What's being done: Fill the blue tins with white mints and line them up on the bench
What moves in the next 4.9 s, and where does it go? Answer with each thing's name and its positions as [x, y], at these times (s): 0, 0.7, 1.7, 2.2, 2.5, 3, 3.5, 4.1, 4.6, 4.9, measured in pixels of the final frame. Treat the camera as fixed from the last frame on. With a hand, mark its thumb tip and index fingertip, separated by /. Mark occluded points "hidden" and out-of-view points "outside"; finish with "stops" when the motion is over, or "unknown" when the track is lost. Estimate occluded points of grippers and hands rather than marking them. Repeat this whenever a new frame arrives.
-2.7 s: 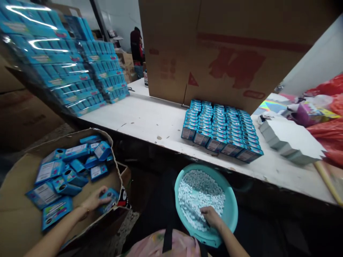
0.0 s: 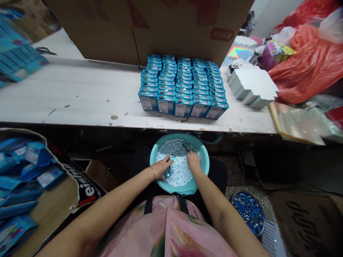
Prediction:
blue mint tin: [169, 170] [157, 153] [170, 158] [161, 152] [161, 152] [168, 158] [165, 157] [162, 154] [169, 159] [169, 159]
metal scoop: [186, 148] [181, 171] [179, 159] [177, 168] [179, 174] [179, 162] [186, 154] [179, 174] [179, 164] [178, 163]
left hand: [165, 178]/[175, 162] [158, 158]/[153, 150] [167, 161]/[168, 154] [162, 157]/[159, 150] [162, 157]/[158, 149] [166, 161]/[167, 153] [163, 161]/[163, 153] [163, 159]/[161, 151] [166, 163]/[168, 154] [165, 163]/[168, 155]
right hand: [192, 155]/[190, 155] [187, 172]/[182, 171] [190, 158]/[187, 159] [182, 171]/[179, 170] [184, 175]/[180, 173] [187, 163]/[183, 163] [194, 160]/[189, 156] [187, 176]/[182, 173] [188, 166]/[187, 169] [184, 163]/[185, 166]

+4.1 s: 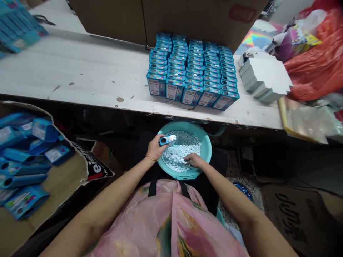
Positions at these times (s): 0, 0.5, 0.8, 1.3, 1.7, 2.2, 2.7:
blue mint tin: [167, 140] [173, 145] [173, 146] [172, 147] [167, 142] [171, 146] [169, 145]
metal scoop: [181, 161] [184, 150] [183, 149] [196, 148] [178, 157] [184, 150] [193, 143]
left hand: [167, 145]/[165, 137] [170, 149]/[172, 141] [169, 149]/[173, 142] [168, 150]/[173, 142] [164, 147]/[165, 138] [168, 149]/[171, 141] [166, 149]/[169, 141]
right hand: [188, 163]/[183, 161] [193, 153]/[191, 155] [190, 149]/[189, 153] [205, 153]/[200, 151] [186, 158]/[181, 157] [194, 151]/[188, 151] [207, 148]/[201, 145]

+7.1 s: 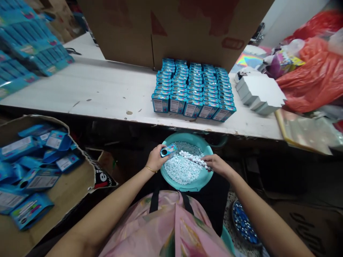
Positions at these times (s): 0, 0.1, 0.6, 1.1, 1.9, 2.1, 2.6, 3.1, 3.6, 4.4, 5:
blue mint tin: [169, 151] [173, 153] [180, 157] [167, 149] [174, 153] [176, 155] [179, 156] [175, 153] [171, 149] [176, 153] [175, 153]
metal scoop: [193, 158] [191, 158] [188, 159] [186, 159] [191, 159] [188, 158] [190, 158] [194, 154] [184, 172] [189, 157] [195, 155]
left hand: [169, 156]/[168, 147] [173, 158]/[174, 149] [178, 162]/[181, 152] [169, 154]/[167, 146] [174, 157]/[174, 148] [177, 159]/[177, 150] [177, 160]/[179, 151] [175, 157]/[175, 149] [172, 154]/[169, 145] [175, 159]/[176, 148] [174, 158]/[175, 148]
right hand: [203, 164]/[198, 163] [202, 163]/[197, 162] [195, 157]/[194, 158] [194, 165]/[191, 165] [204, 165]/[194, 162] [199, 160]/[193, 161] [196, 157]/[192, 158] [205, 158]/[200, 155] [189, 173]/[184, 173] [198, 157]/[195, 161] [204, 158]/[199, 156]

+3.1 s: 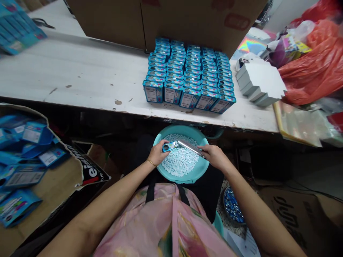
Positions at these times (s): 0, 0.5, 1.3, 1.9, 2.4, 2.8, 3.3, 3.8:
metal scoop: [190, 148] [179, 165] [184, 151] [190, 148] [180, 164] [183, 155] [184, 152] [193, 146]
left hand: [170, 151]/[170, 143] [166, 148]/[163, 139] [170, 153]/[171, 142] [169, 152]/[170, 142] stops
right hand: [200, 152]/[195, 149] [184, 166]/[179, 166] [193, 152]/[190, 155] [200, 152]/[195, 149] [184, 167]/[180, 166] [194, 160]/[188, 159] [193, 152]/[189, 152] [206, 150]/[200, 149]

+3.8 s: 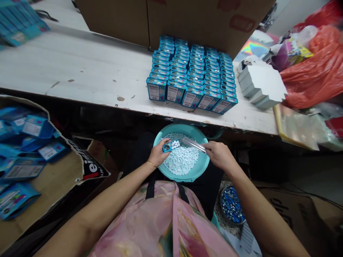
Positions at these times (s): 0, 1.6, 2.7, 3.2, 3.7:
blue mint tin: [170, 147] [146, 96] [126, 91] stops
blue mint tin: [17, 201] [17, 201] hidden hidden [97, 153]
metal scoop: [194, 145] [181, 160] [174, 165] [175, 165] [171, 152]
left hand: [170, 152]/[169, 140] [145, 96]/[142, 83] unknown
right hand: [207, 149]/[201, 148] [191, 161]/[187, 162] [178, 167]/[173, 166] [178, 168]/[176, 170] [182, 158]/[177, 157]

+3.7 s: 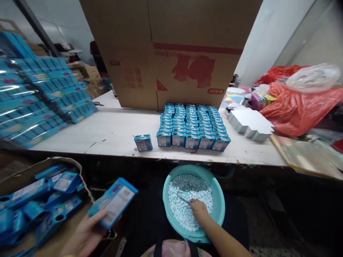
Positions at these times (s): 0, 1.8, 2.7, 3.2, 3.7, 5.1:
blue mint tin: [114, 203] [186, 192] [175, 186] [182, 186] [185, 190] [185, 190]
metal scoop: [184, 198] [197, 190] [194, 211] [198, 193] [194, 189] [195, 191]
left hand: [111, 208]/[111, 197] [185, 197]/[186, 188] [176, 187]/[172, 179] [182, 190]/[181, 181] [183, 193]/[185, 184] [184, 194]/[185, 185]
right hand: [196, 205]/[191, 205] [204, 190]/[202, 188] [199, 214]/[195, 215] [210, 197]/[203, 199] [203, 188]/[201, 187] [201, 191]/[199, 191]

